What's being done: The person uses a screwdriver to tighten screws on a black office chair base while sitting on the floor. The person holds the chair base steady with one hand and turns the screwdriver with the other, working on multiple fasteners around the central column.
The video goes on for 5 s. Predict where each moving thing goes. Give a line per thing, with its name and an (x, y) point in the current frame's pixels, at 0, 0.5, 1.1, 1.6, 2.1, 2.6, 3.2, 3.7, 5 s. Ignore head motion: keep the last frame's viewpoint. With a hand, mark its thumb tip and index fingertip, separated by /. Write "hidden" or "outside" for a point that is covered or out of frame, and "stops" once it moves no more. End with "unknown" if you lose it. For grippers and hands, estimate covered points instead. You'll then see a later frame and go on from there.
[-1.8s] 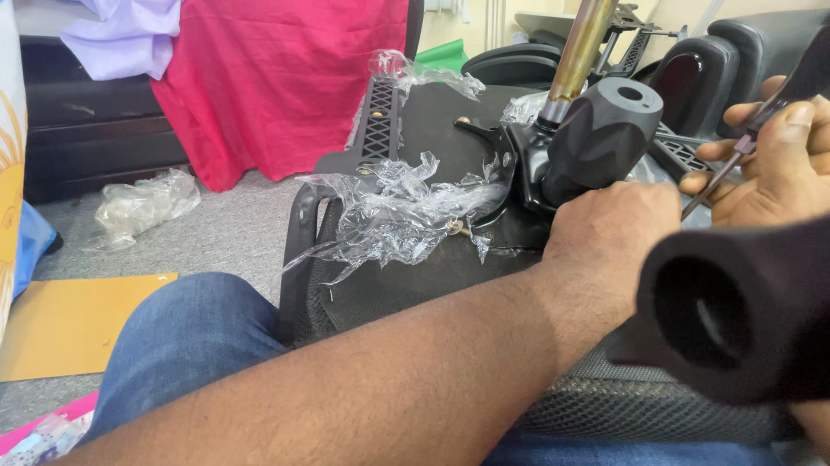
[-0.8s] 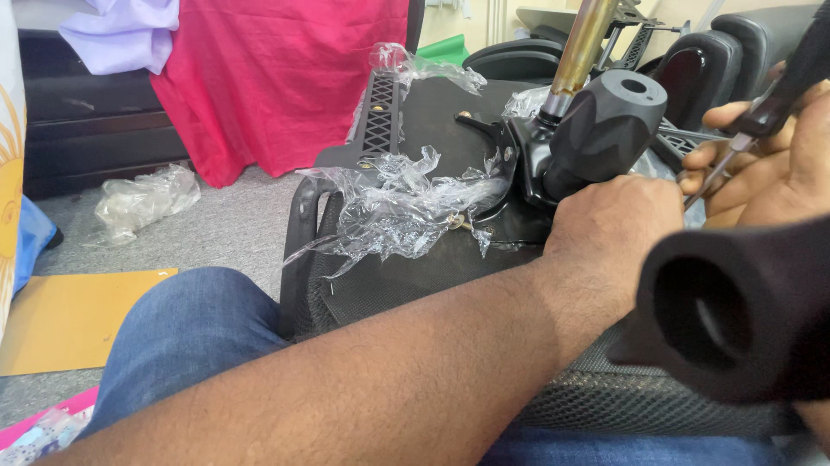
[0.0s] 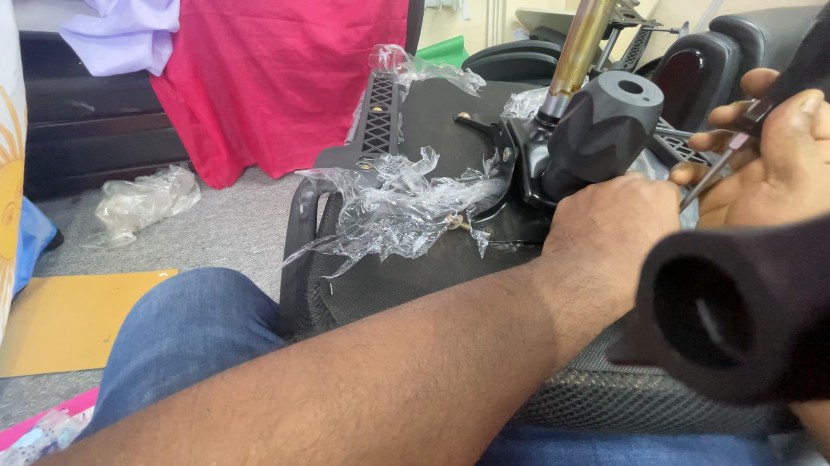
black-handled screwdriver: (752, 123) (746, 115) (757, 101) (747, 99) (745, 117) (745, 118) (738, 112) stops
left hand: (677, 251)/(658, 230) (669, 246)/(655, 226) (657, 249)/(647, 224) (656, 242)/(645, 224) (672, 254)/(642, 229) (663, 255)/(638, 229) (661, 254)/(636, 230) (668, 253)/(636, 230) (654, 264)/(640, 234)
right hand: (813, 123)/(754, 112) (784, 92)/(747, 89) (769, 103)/(767, 90) (763, 92)/(768, 75) (781, 101)/(758, 92) (760, 102)/(759, 87) (768, 105)/(740, 101) (771, 106)/(751, 102) (770, 102)/(778, 80)

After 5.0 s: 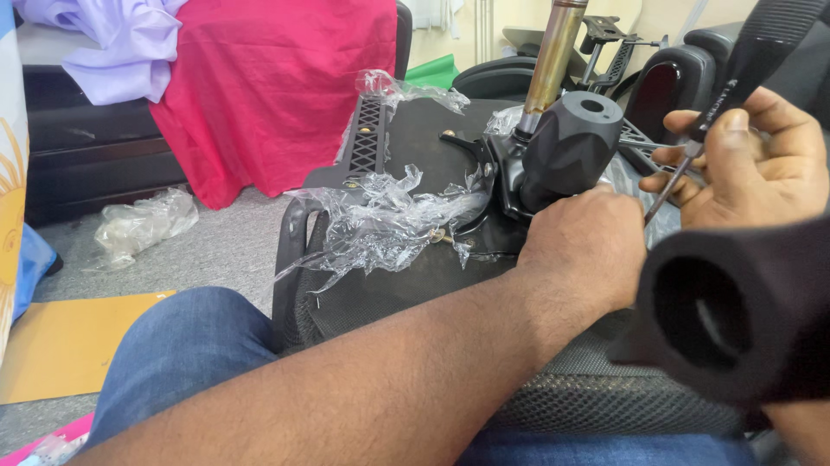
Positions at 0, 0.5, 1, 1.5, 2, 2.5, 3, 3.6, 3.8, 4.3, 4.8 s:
black-handled screwdriver: (703, 128) (700, 128) (707, 127) (710, 125) (716, 128) (723, 116) (726, 127) (726, 129) (725, 129) (726, 134) (739, 127)
left hand: (634, 270)/(620, 241) (629, 276)/(622, 239) (644, 269)/(622, 238) (653, 255)/(623, 233) (648, 256)/(621, 236) (642, 256)/(623, 232) (643, 259)/(624, 235) (644, 252)/(629, 232) (646, 252)/(630, 230) (639, 258)/(620, 237) (634, 258)/(624, 240)
right hand: (730, 114)/(738, 93) (723, 116)/(720, 104) (724, 114)/(714, 106) (735, 113)/(718, 111) (729, 114)/(726, 109) (723, 119)/(698, 113) (734, 113)/(696, 111) (747, 105)/(734, 93) (753, 120)/(729, 111) (751, 114)/(757, 100) (750, 109)/(746, 100)

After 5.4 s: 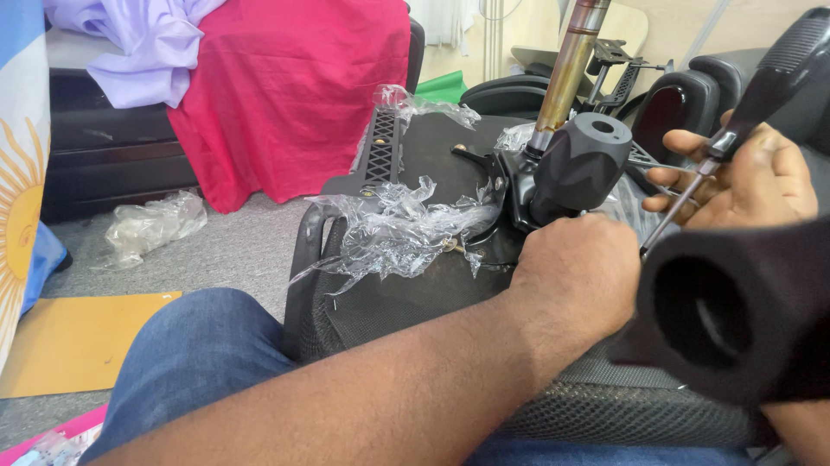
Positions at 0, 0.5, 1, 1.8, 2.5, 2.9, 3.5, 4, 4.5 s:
left hand: (615, 282)/(610, 273) (577, 270)/(594, 268) (598, 267)/(603, 262) (668, 264)/(648, 237) (644, 269)/(630, 266) (640, 277)/(626, 263) (634, 275)/(626, 257) (642, 275)/(628, 258) (631, 277)/(625, 256)
right hand: (761, 137)/(725, 131) (754, 140)/(727, 127) (751, 136)/(730, 126) (771, 137)/(744, 125) (767, 145)/(747, 120) (762, 147)/(750, 128) (773, 141)/(751, 129) (752, 136)/(745, 126) (756, 139)/(738, 124)

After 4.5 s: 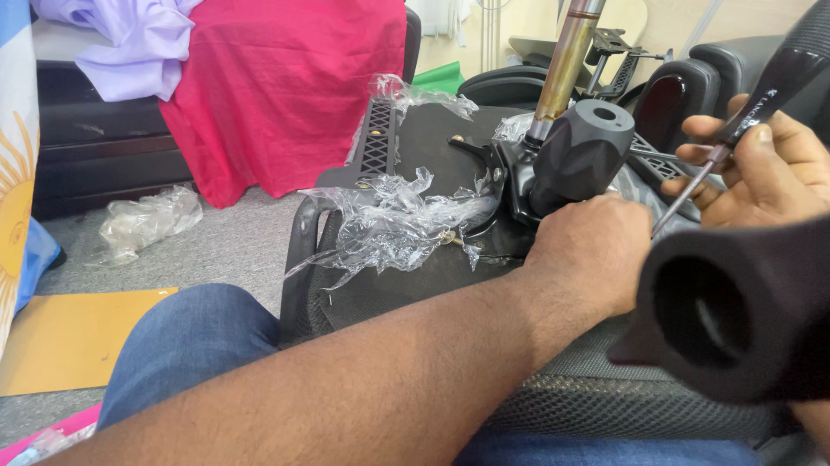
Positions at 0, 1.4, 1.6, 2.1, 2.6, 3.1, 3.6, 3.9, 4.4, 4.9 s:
black-handled screwdriver: (731, 136) (740, 138) (740, 140) (740, 144) (739, 141) (744, 142) (736, 141) (754, 144) (766, 147) (755, 149)
left hand: (631, 270)/(626, 249) (639, 267)/(629, 246) (635, 266)/(630, 245) (626, 274)/(629, 247) (627, 273)/(631, 247) (640, 267)/(631, 247) (646, 262)/(633, 243) stops
right hand: (759, 127)/(740, 112) (764, 144)/(749, 139) (794, 132)/(747, 125) (776, 130)/(760, 111) (785, 133)/(776, 105) (773, 147)/(751, 138) (776, 145)/(752, 132) (806, 128)/(738, 125) (793, 125)/(740, 135) (794, 119)/(741, 139)

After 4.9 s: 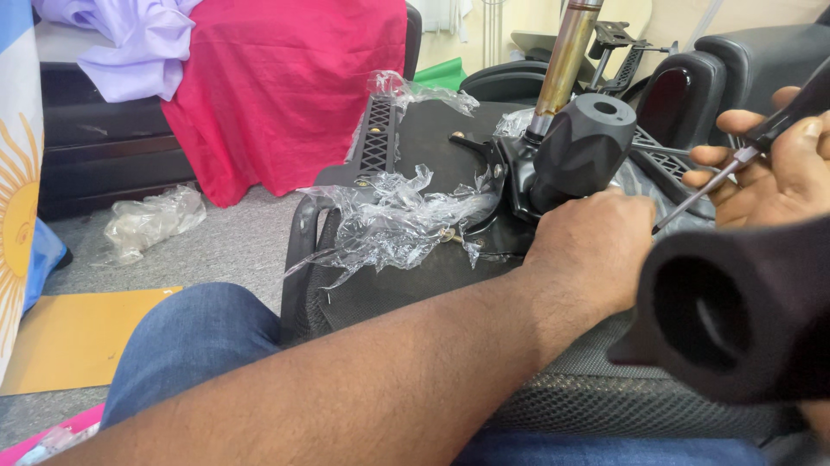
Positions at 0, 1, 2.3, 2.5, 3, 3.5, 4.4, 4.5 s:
black-handled screwdriver: (763, 138) (773, 138) (770, 166) (761, 166) (760, 164) (758, 167) (724, 144) (711, 147)
left hand: (649, 251)/(637, 233) (655, 240)/(642, 226) (659, 270)/(670, 249) (663, 277)/(665, 252) (670, 271)/(654, 256) (644, 283)/(626, 255) (657, 143)/(647, 144) (636, 134)/(628, 136)
right hand: (803, 106)/(748, 128) (821, 129)/(754, 131) (768, 121)/(752, 141) (766, 115)/(746, 141) (760, 116)/(744, 144) (759, 115)/(744, 131) (688, 130)/(656, 139) (666, 131)/(641, 137)

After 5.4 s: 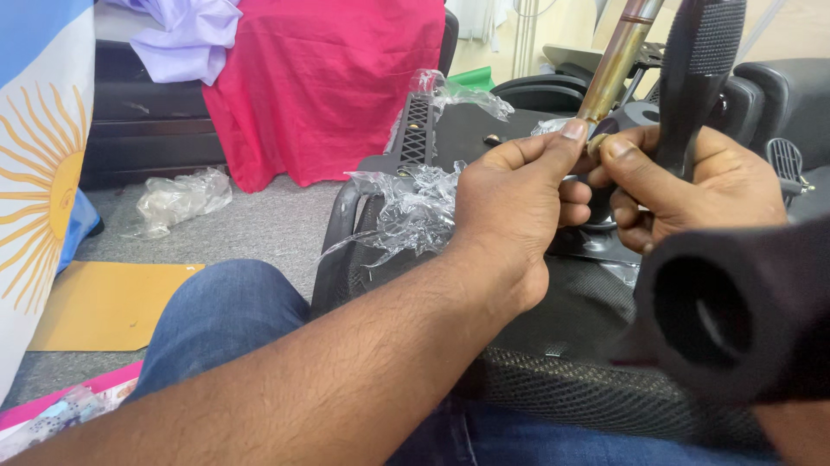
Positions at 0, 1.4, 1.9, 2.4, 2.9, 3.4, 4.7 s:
black-handled screwdriver: (674, 155) (588, 162) (565, 191) (658, 138) (767, 127) (726, 70) hidden
brass screw with washer: (598, 146) (546, 175) (525, 222) (521, 225) (517, 228) (513, 231) (521, 242)
left hand: (579, 125)/(580, 148) (531, 174)/(536, 175) (521, 216)/(514, 202) (522, 232)/(515, 222) (503, 239)/(515, 233) (521, 245)/(521, 236) (492, 127)/(496, 123)
right hand: (615, 153)/(612, 158) (585, 151)/(549, 171) (547, 192)/(539, 187) (686, 97)/(670, 92) (758, 78)/(742, 84) (725, 91)/(711, 79) unknown

